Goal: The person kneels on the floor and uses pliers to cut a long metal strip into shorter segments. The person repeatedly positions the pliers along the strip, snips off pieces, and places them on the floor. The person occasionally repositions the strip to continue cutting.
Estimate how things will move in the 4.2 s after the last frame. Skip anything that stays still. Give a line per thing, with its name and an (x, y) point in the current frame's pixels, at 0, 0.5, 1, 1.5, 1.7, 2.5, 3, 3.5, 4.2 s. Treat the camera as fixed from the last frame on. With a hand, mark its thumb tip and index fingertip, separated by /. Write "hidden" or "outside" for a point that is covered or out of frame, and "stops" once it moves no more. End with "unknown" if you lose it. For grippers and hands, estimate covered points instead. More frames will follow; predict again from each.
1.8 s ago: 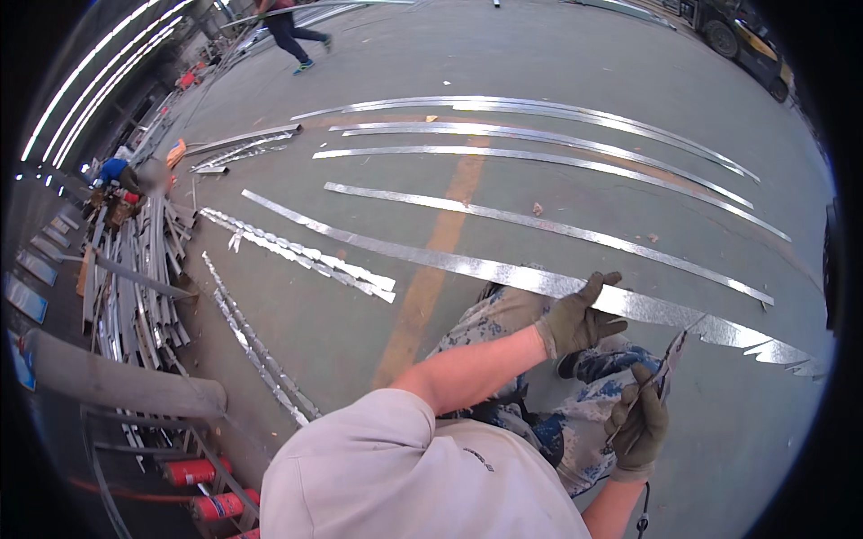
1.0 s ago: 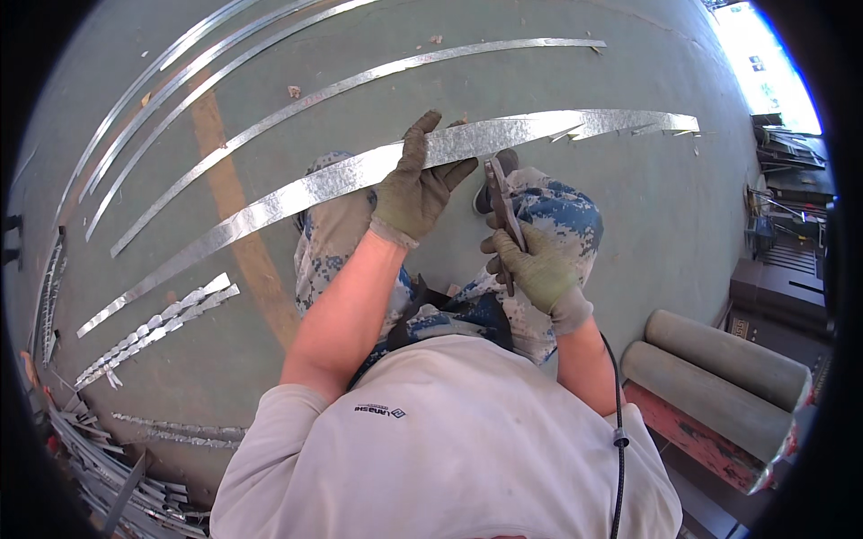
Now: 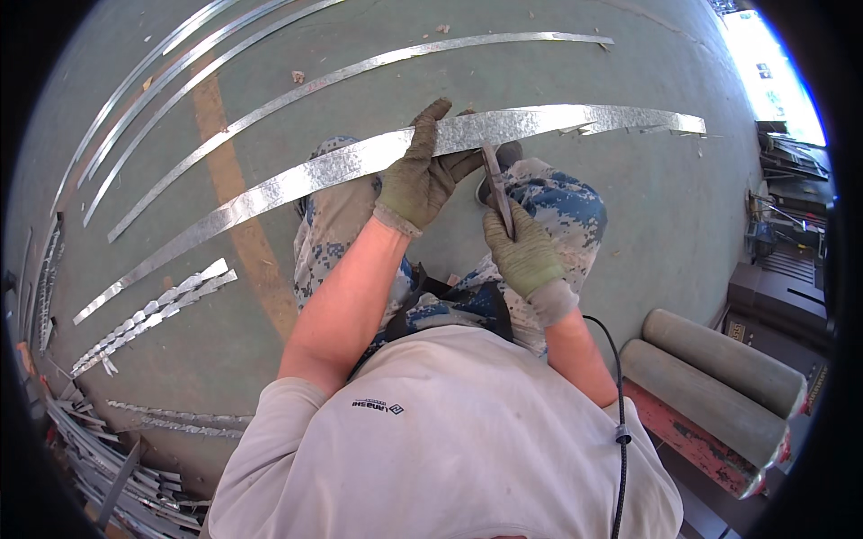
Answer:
long notched shiny metal strip: (399, 146) (401, 145) (443, 143) (444, 142) (424, 146) (371, 157) (375, 157) (375, 159) (411, 153)
steel pliers: (499, 193) (492, 196) (495, 197) (500, 196) (501, 197) (480, 215) (477, 207) (472, 205) (470, 209)
left hand: (422, 120)/(445, 104) (417, 124)/(440, 105) (413, 135)/(433, 109) (418, 132)/(440, 110) (390, 126)/(423, 113) (385, 129)/(417, 115) (390, 128)/(420, 115) (388, 129)/(420, 115) (385, 135)/(418, 123)
right hand: (488, 218)/(493, 207) (482, 225)/(475, 221) (496, 235)/(474, 237) (510, 226)/(473, 235) (508, 224)/(472, 231) (474, 237)/(455, 229) (466, 232)/(464, 225) (459, 226)/(458, 233) (462, 237)/(449, 251)

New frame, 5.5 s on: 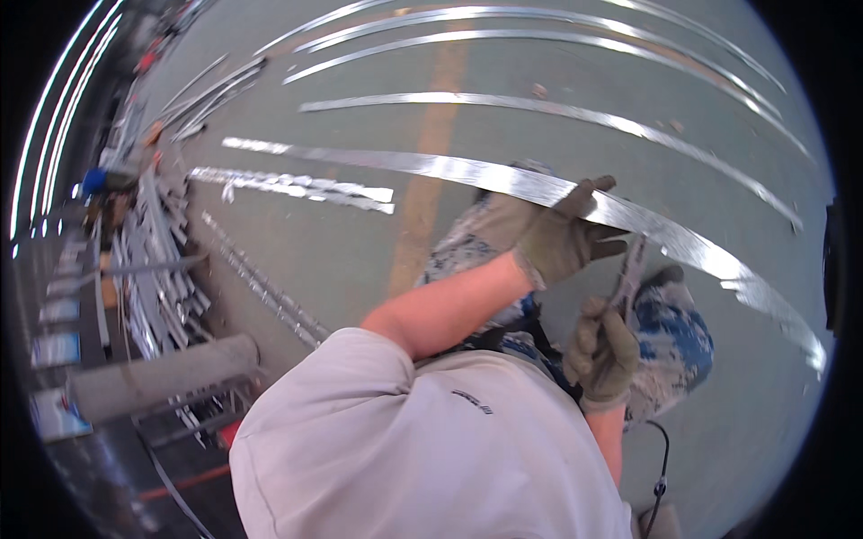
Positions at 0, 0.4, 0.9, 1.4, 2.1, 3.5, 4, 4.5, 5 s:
long notched shiny metal strip: (539, 189) (527, 176) (561, 188) (553, 186) (583, 199) (586, 203) (582, 202) (566, 194) (563, 192)
steel pliers: (628, 282) (656, 284) (704, 300) (641, 331) (629, 298) (625, 291) (623, 286) (625, 288) (607, 286)
left hand: (583, 184)/(610, 182) (597, 173)/(624, 175) (642, 192)/(666, 204) (616, 193)/(640, 198) (619, 188)/(646, 202) (616, 195)/(641, 205) (615, 196)/(636, 198) (604, 185)/(630, 191) (597, 179)/(629, 192)
right hand: (617, 316)/(586, 305) (646, 322)/(620, 304) (692, 336)/(673, 319) (661, 335)/(648, 311) (612, 310)/(607, 307) (606, 305)/(592, 306) (610, 317)/(588, 304) (612, 306)/(587, 288) (590, 298)/(586, 295)

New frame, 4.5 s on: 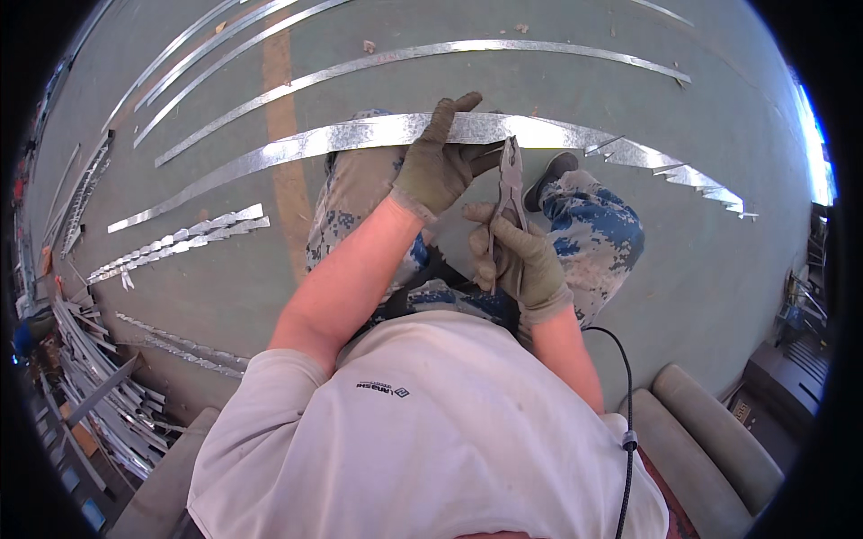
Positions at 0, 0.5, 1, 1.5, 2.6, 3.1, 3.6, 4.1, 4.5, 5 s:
long notched shiny metal strip: (411, 129) (408, 129) (407, 131) (412, 132) (450, 132) (459, 133) (347, 142) (359, 139) (366, 133) (375, 136)
steel pliers: (511, 194) (494, 200) (492, 194) (492, 194) (479, 193) (487, 195) (510, 180) (588, 182) (580, 184) (520, 219)
left hand: (446, 103)/(479, 98) (438, 101)/(479, 99) (440, 102)/(481, 97) (442, 102)/(481, 100) (410, 106)/(455, 104) (418, 108)/(457, 103) (422, 107)/(453, 100) (427, 94)/(463, 91) (448, 95)/(481, 97) (437, 102)/(470, 97)
right hand: (505, 218)/(470, 211) (480, 219)/(477, 219) (473, 212)/(475, 212) (469, 212)/(473, 214) (473, 222)/(447, 227) (491, 232)/(463, 240) (518, 206)/(492, 210) (592, 214)/(567, 213) (581, 210)/(552, 198) (503, 231)/(490, 227)

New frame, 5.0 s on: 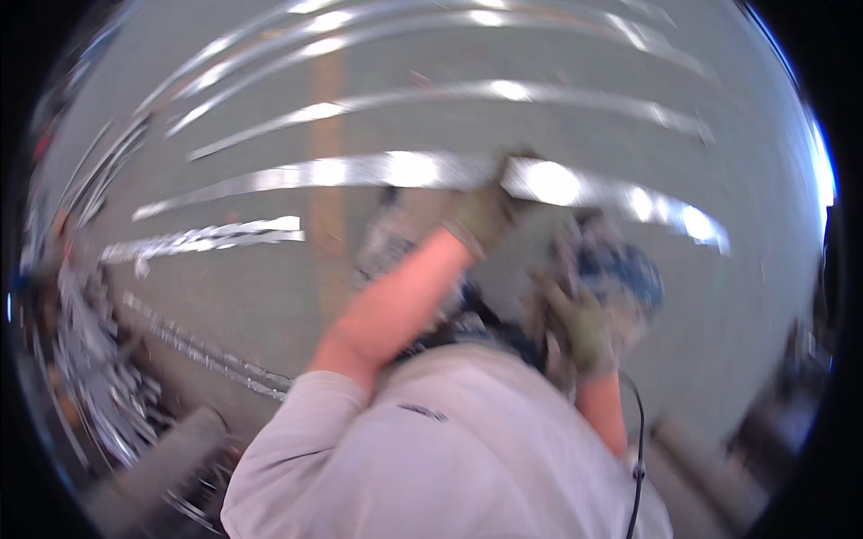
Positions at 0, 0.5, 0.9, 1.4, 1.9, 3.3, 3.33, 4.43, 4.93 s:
long notched shiny metal strip: (445, 171) (482, 171) (484, 171) (482, 171) (483, 172) (522, 180) (523, 179) (469, 171) (466, 173)
steel pliers: (566, 269) (550, 250) (547, 246) (543, 241) (541, 241) (538, 243) (538, 241) (530, 249) (525, 242)
right hand: (551, 279)/(537, 274) (537, 269)/(527, 267) (533, 262)/(526, 263) (528, 258)/(521, 265) (526, 254)/(519, 264) (538, 258)/(503, 264) (537, 257)/(501, 263) (520, 266)/(501, 275) (511, 257)/(504, 275)

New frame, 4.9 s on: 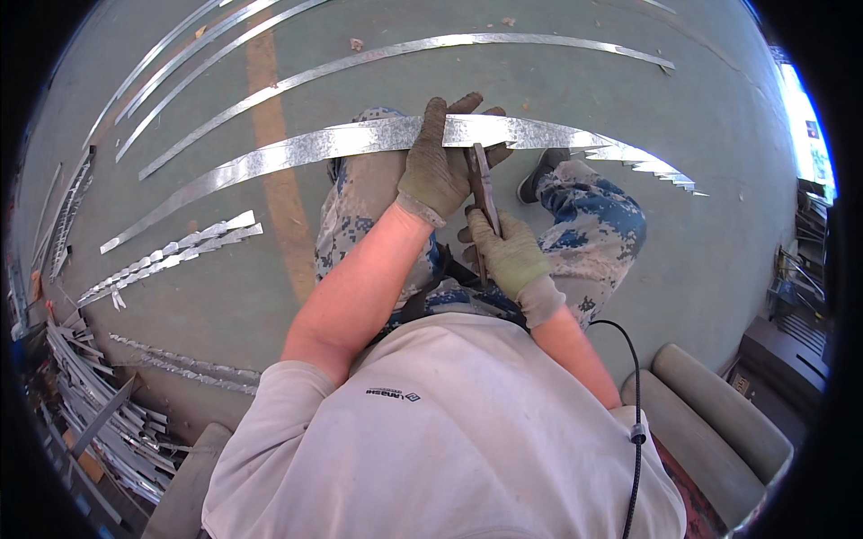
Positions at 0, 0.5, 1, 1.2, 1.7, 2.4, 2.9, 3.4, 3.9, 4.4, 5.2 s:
long notched shiny metal strip: (405, 132) (408, 132) (399, 134) (430, 133) (447, 130) (469, 133) (500, 133) (402, 128) (396, 118) (414, 121) (420, 122)
steel pliers: (483, 193) (481, 192) (479, 194) (480, 194) (478, 192) (501, 192) (496, 191) (540, 197) (595, 172) (522, 200) (498, 185)
left hand: (432, 100)/(479, 100) (434, 101)/(480, 101) (416, 101)/(470, 102) (403, 104)/(467, 104) (398, 104)/(459, 102) (419, 106)/(469, 103) (414, 106)/(453, 97) (449, 130)/(481, 100) (438, 93)/(460, 86) (447, 96)/(465, 93) (451, 101)/(463, 96)
right hand: (471, 211)/(467, 231) (463, 211)/(461, 230) (463, 214)/(459, 229) (464, 215)/(458, 233) (469, 222)/(449, 232) (509, 223)/(478, 233) (495, 217)/(465, 226) (543, 233)/(515, 240) (597, 206)/(573, 205) (514, 217)/(500, 215) (488, 202)/(479, 206)

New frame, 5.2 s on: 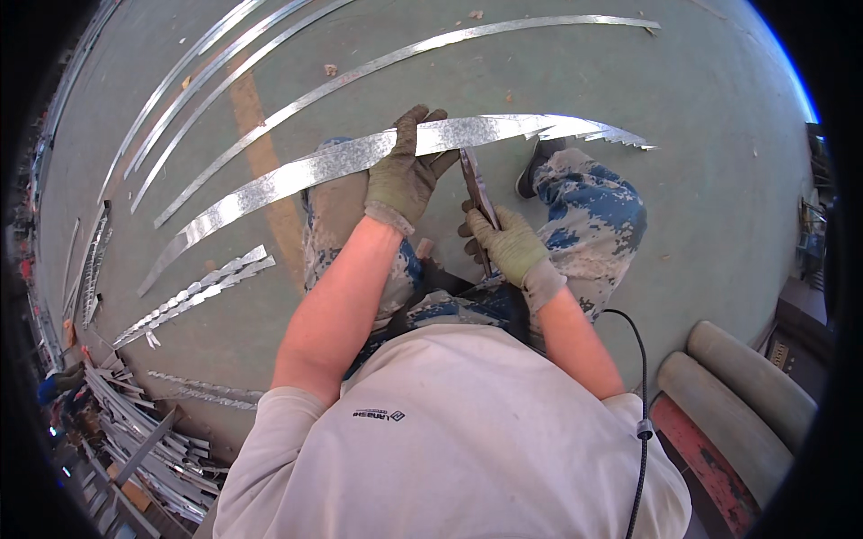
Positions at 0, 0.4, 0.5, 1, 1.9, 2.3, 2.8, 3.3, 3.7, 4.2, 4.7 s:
long notched shiny metal strip: (384, 146) (385, 144) (385, 145) (385, 147) (427, 140) (428, 135) (403, 142) (370, 150) (370, 151) (365, 154) (398, 146)
steel pliers: (477, 193) (476, 190) (476, 190) (476, 188) (482, 192) (479, 188) (459, 201) (458, 196) stops
left hand: (407, 119)/(425, 110) (406, 119)/(424, 110) (406, 120)/(425, 110) (401, 121)/(421, 111) (389, 126)/(410, 110) (396, 121)/(418, 110) (379, 120)/(418, 113) (380, 124)/(421, 111) (382, 124)/(422, 111) (377, 125)/(420, 113) (366, 129)/(416, 118)
right hand: (468, 213)/(463, 217) (465, 207)/(462, 216) (466, 207)/(462, 217) (466, 209)/(464, 224) (490, 211)/(463, 228) (481, 210)/(445, 220) (452, 223)/(445, 225) (447, 213)/(444, 224) (444, 209)/(441, 230) (446, 215)/(445, 236) (453, 220)/(432, 244)

